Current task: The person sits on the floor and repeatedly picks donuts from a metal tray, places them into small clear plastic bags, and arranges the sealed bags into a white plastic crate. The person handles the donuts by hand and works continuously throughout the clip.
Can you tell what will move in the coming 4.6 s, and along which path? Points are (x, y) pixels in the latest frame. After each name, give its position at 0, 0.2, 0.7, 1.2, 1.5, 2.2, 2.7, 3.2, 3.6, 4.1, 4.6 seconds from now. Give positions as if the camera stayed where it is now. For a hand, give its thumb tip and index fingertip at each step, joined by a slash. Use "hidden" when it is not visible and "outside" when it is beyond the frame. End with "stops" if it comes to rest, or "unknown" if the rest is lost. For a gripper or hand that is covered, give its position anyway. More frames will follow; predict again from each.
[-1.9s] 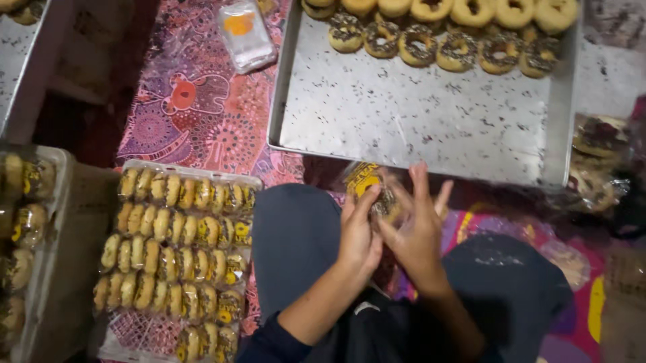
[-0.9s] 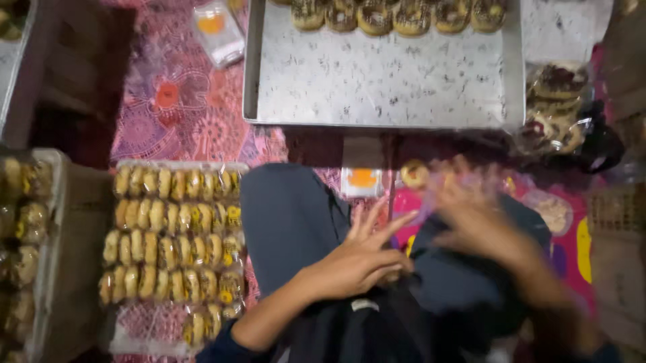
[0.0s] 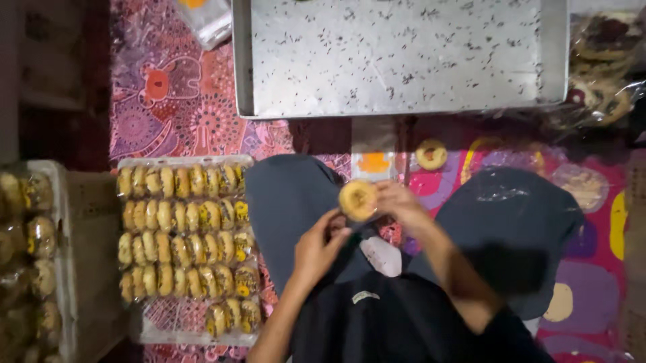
bagged donut: (431, 154) hidden hidden hidden hidden hidden hidden hidden hidden hidden (377, 170)
chocolate sprinkle donut: (358, 200) (426, 157) (425, 158) (425, 158) (425, 158) (425, 158) (425, 158) (425, 158) (425, 158) (403, 171) (378, 184)
chocolate sprinkle donut: outside outside outside outside outside (352, 166) (419, 271) (388, 274) (302, 206) (427, 166) (397, 186)
clear plastic bag with yellow label: (358, 200) (424, 158) (424, 159) (424, 159) (424, 159) (424, 159) (424, 159) (424, 159) (424, 159) (402, 171) (379, 184)
clear plastic bag with yellow label: hidden hidden (371, 171) (246, 155) (249, 130) (348, 159) (418, 265) (387, 269) (302, 208) (425, 167) (398, 185)
left hand: (341, 230)/(334, 213) (360, 172)/(353, 154) (359, 172)/(351, 145) (229, 151)/(248, 140) (228, 132)/(246, 116) (353, 156)/(339, 139) (407, 244)/(418, 242) (374, 239)/(388, 219) (285, 232)/(285, 231) (405, 179)/(401, 168) (404, 203)/(361, 173)
right hand: (379, 200)/(380, 186) (426, 160)/(439, 151) (361, 155)/(362, 142) (292, 44)/outside (279, 34)/outside (386, 200)/(414, 170) (429, 235)/(427, 222) (395, 253)/(392, 239) (333, 217)/(333, 214) (427, 172)/(435, 165) (407, 193)/(403, 177)

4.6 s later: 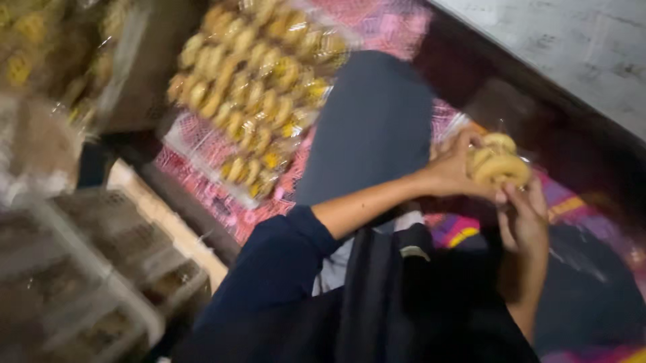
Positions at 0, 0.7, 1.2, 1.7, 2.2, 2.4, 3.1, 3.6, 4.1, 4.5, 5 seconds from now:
bagged donut: (498, 143) (198, 133) hidden hidden hidden hidden hidden hidden hidden hidden hidden
chocolate sprinkle donut: (486, 157) (204, 139) hidden hidden hidden hidden hidden hidden hidden hidden hidden
chocolate sprinkle donut: (502, 172) (210, 145) (215, 153) (220, 156) (220, 156) (220, 156) hidden hidden hidden hidden hidden
clear plastic bag with yellow label: (486, 157) (205, 139) hidden hidden hidden hidden hidden hidden hidden hidden hidden
clear plastic bag with yellow label: (502, 172) (207, 145) (213, 152) (220, 156) (220, 156) (220, 156) hidden hidden hidden hidden hidden
clear plastic bag with yellow label: hidden hidden hidden hidden hidden hidden hidden hidden (486, 142) (475, 15) outside
left hand: (497, 193)/(476, 134) (217, 155)/(185, 118) (207, 120)/(191, 112) (217, 116)/(213, 115) (233, 124)/(214, 114) (239, 129)/(213, 109) (180, 84)/(171, 77) (422, 125)/(427, 114) (465, 136)/(476, 101) (410, 21)/(437, 27) outside
right hand: (503, 187)/(510, 169) (449, 196)/(449, 179) (479, 206)/(473, 194) (478, 207)/(473, 196) (477, 206)/(470, 197) (476, 207)/(470, 198) (474, 213)/(469, 203) (519, 173)/(519, 172) (485, 119)/(485, 113) (519, 37)/outside outside

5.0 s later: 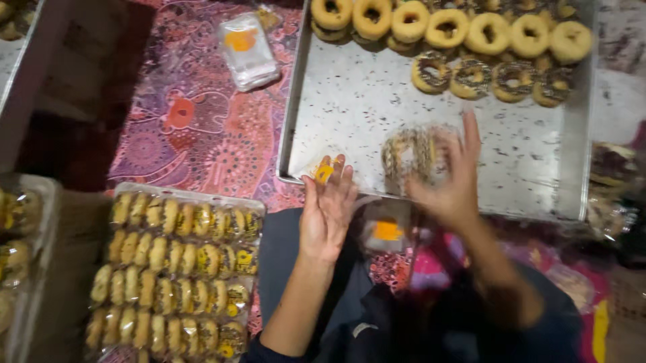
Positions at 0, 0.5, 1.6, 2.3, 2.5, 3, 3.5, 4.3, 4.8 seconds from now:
chocolate sprinkle donut: (412, 159) (422, 249) outside (350, 302) (429, 247) (438, 243) stops
chocolate sprinkle donut: (431, 73) (431, 73) (431, 73) (431, 73) (431, 73) (431, 73) (431, 73) (421, 244) (449, 341)
clear plastic bag with yellow label: (327, 176) (418, 246) outside (348, 302) (427, 247) (437, 243) stops
clear plastic bag with yellow label: hidden hidden hidden hidden hidden (385, 235) (295, 221) (439, 261) outside
left hand: (306, 181)/(330, 163) (423, 247)/(421, 225) outside (336, 321)/(326, 303) (369, 266)/(361, 241) (370, 235)/(367, 198) (273, 207)/(291, 199) (420, 242)/(414, 217) (449, 327)/(451, 309)
right hand: (400, 176)/(465, 99) (436, 296)/(506, 264) outside (368, 298)/(369, 280) (428, 248)/(442, 244) (368, 207)/(369, 199) (409, 165)/(414, 139) (440, 279)/(531, 252) (488, 338)/(488, 324)

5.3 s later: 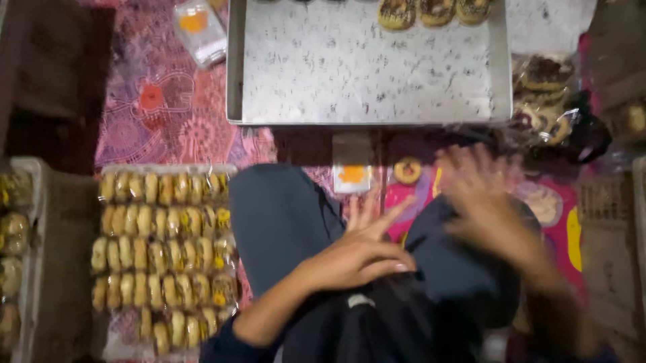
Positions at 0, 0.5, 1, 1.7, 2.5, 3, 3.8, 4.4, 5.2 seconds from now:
chocolate sprinkle donut: (355, 196) (321, 188) (332, 201) (408, 156) stops
chocolate sprinkle donut: (397, 13) (397, 13) (397, 13) (397, 13) (387, 36) (381, 161) (379, 186) (374, 247) (311, 212)
clear plastic bag with yellow label: (350, 191) (318, 186) (329, 200) (407, 157) stops
clear plastic bag with yellow label: hidden hidden hidden (349, 163) (306, 117) (364, 141) (376, 185) (372, 246) (311, 211)
left hand: (394, 237)/(403, 233) (289, 191)/(294, 192) (306, 219)/(296, 197) (340, 166)/(329, 141) (275, 111)/(301, 99) (359, 143)/(351, 128) (387, 205)/(399, 190) (362, 213)/(387, 206) (301, 220)/(298, 214)
right hand: (418, 243)/(408, 208) (338, 173)/(333, 176) (349, 193)/(352, 185) (334, 138)/(337, 129) (374, 51)/outside (385, 175)/(446, 118) (414, 219)/(403, 196) (378, 241)/(374, 221) (333, 208)/(333, 200)

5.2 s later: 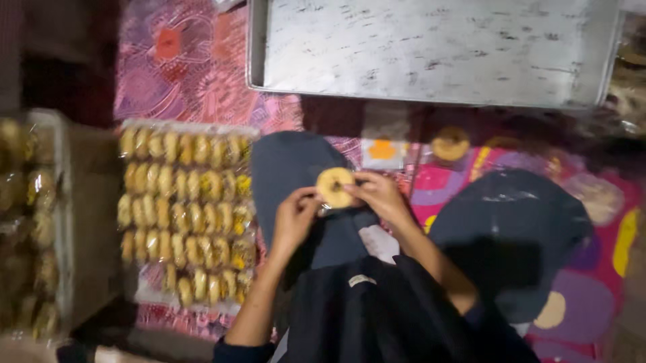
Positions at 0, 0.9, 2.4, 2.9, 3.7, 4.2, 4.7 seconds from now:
chocolate sprinkle donut: (449, 144) (201, 232) hidden hidden hidden hidden hidden
chocolate sprinkle donut: (336, 188) (201, 254) (170, 274) (169, 273) (154, 269) stops
clear plastic bag with yellow label: (448, 145) (202, 231) hidden hidden hidden hidden hidden
clear plastic bag with yellow label: (336, 189) (182, 271) (167, 277) (167, 275) (154, 269) stops
left hand: (326, 197)/(323, 190) (194, 256)/(204, 216) (177, 270)/(161, 279) (171, 267)/(172, 278) (176, 273)/(171, 272) (203, 275)/(191, 278) (219, 277)/(204, 283)
right hand: (360, 187)/(360, 178) (392, 182)/(386, 177) (397, 176)/(391, 176) (397, 179)/(391, 177) (402, 184)/(397, 181) stops

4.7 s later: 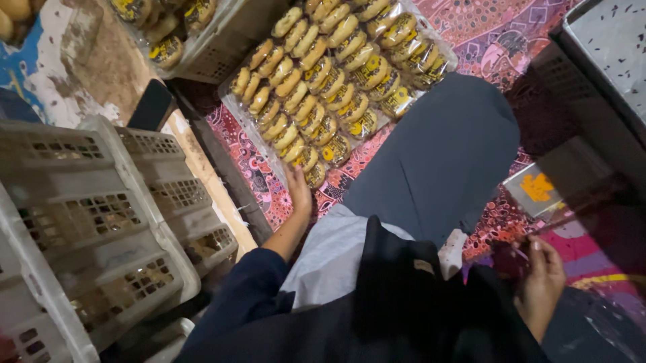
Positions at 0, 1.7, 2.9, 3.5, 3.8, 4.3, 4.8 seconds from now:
chocolate sprinkle donut: hidden outside (628, 225) (571, 305) (530, 308) (454, 181) (580, 260)
clear plastic bag with yellow label: hidden (552, 134) (636, 222) (566, 303) (525, 306) (450, 181) (580, 260)
left hand: (299, 167)/(281, 159) (582, 98)/(595, 115) outside (601, 324)/(606, 328) (618, 289)/outside (443, 181)/(442, 175) (519, 195)/(538, 164)
right hand: (536, 247)/(531, 241) outside outside outside (530, 301)/(531, 288) (473, 197)/(474, 196) (583, 221)/(610, 222)

